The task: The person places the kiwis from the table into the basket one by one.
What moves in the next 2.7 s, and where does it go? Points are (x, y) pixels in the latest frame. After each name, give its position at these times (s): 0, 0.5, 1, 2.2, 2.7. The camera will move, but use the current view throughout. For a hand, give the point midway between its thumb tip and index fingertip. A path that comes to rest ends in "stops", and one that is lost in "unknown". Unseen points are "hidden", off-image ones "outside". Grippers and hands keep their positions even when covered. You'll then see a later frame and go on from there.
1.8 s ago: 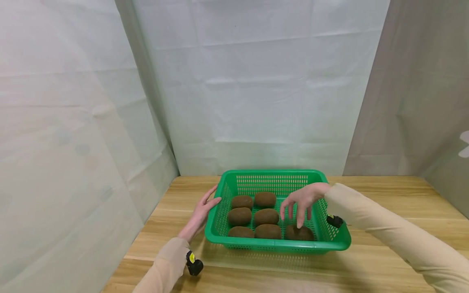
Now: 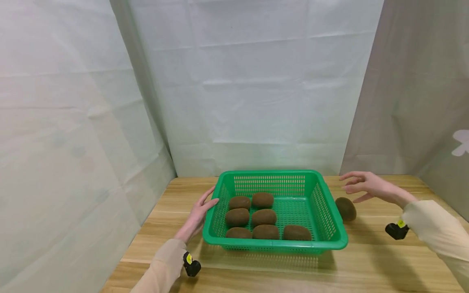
brown kiwi: (346, 209) (346, 209) (345, 208) (348, 198) hidden
right hand: (336, 185) (340, 198) (337, 202) (338, 193) unknown

